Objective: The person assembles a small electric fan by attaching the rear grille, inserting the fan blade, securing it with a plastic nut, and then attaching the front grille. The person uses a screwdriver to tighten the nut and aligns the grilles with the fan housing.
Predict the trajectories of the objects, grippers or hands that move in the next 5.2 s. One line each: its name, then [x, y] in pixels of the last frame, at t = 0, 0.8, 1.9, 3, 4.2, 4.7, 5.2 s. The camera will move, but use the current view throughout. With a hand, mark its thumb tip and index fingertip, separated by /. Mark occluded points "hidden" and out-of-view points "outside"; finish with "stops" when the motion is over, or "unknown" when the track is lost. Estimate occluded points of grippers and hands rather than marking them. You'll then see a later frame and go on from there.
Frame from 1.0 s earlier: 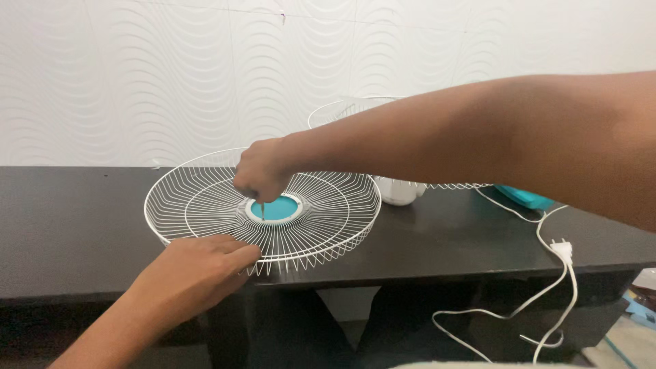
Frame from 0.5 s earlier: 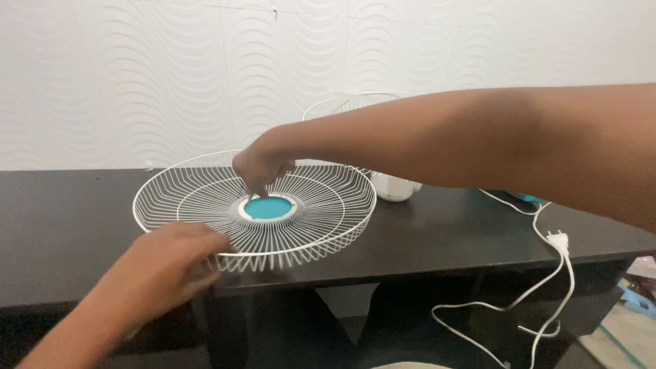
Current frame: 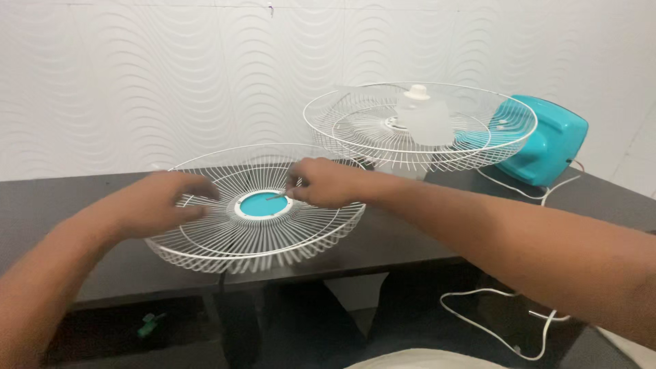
white wire front grille with teal center cap: [262, 205] [266, 210] [267, 208] [258, 208] [270, 209] [203, 171] outside
small green screwdriver: [284, 193] [266, 198] [260, 200] [249, 203] [313, 219] [317, 153] outside
left hand: [203, 216]/[209, 197] [253, 248]/[252, 204] [251, 247]/[248, 203] [248, 247]/[240, 203] [172, 215]/[127, 202] unknown
right hand: [285, 194]/[288, 190] [270, 193]/[267, 192] [265, 197]/[255, 197] [239, 193]/[250, 191] [305, 232]/[317, 225] [302, 165]/[317, 174] outside

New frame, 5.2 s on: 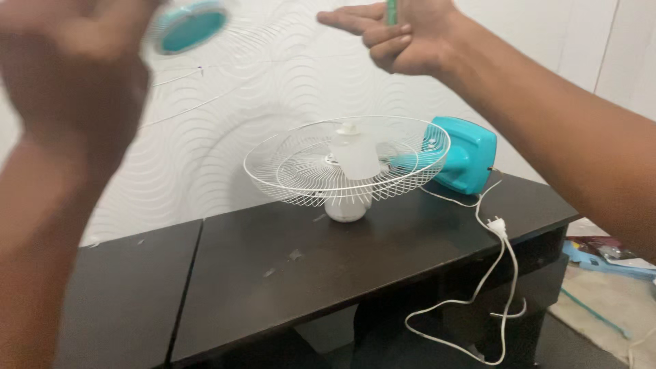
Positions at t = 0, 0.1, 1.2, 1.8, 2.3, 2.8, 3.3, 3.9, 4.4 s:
white wire front grille with teal center cap: [200, 33] [305, 38] [337, 131] stops
small green screwdriver: [392, 11] [455, 17] [421, 98] [431, 104] [446, 85] [443, 89] [442, 84] [387, 60] [323, 82]
left hand: outside [281, 33]/[304, 17] [334, 192]/[330, 132] [254, 125]/[238, 115] [232, 123]/[248, 134] [236, 125]/[251, 138] [234, 130]/[242, 142] [297, 96]/[294, 94] [325, 78]/[329, 82]
right hand: outside/[342, 16] outside/[397, 31] [421, 99]/[424, 127] [428, 106]/[430, 125] [437, 86]/[425, 105] [435, 93]/[425, 113] [435, 88]/[423, 103] [397, 74]/[391, 79] [338, 98]/[340, 70]

